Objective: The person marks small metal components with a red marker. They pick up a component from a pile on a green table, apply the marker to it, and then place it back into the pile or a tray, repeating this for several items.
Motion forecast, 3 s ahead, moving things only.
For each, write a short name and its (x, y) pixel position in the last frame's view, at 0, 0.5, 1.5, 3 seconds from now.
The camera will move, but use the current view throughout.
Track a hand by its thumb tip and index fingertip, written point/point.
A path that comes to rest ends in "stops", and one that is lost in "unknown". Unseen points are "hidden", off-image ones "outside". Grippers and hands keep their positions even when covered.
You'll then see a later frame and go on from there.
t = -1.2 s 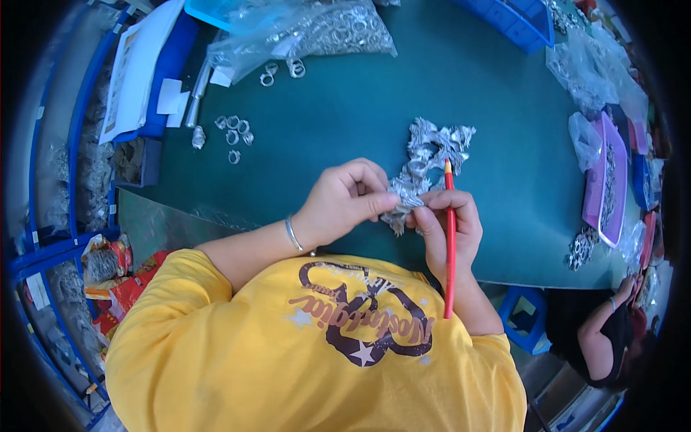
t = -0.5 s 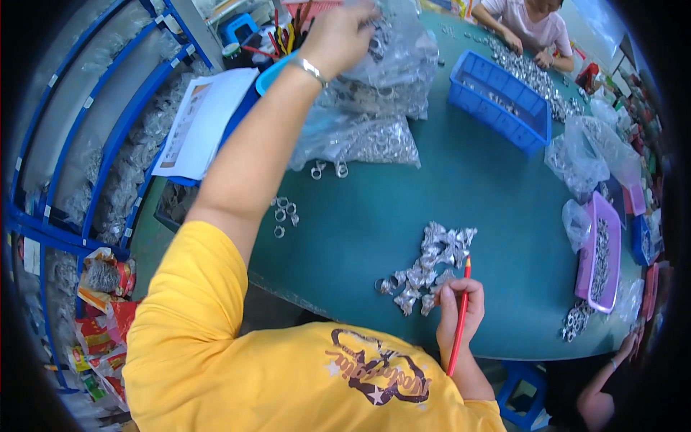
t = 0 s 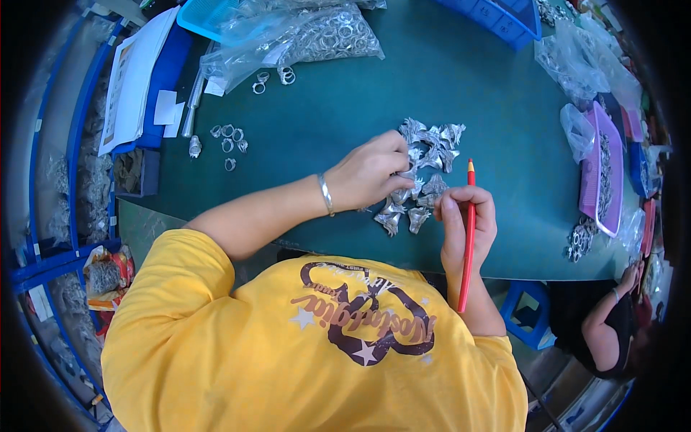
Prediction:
red marker pencil: (470, 235) (445, 232) (472, 257) (476, 253)
silver metal ring component: (407, 173) (400, 199) (390, 213) (392, 208)
left hand: (410, 188)/(400, 174) (396, 215)/(404, 191) (394, 224)/(398, 200) (398, 229)/(394, 197)
right hand: (446, 200)/(454, 193) (413, 201)/(431, 192) (429, 227)/(437, 225) (445, 231)/(450, 226)

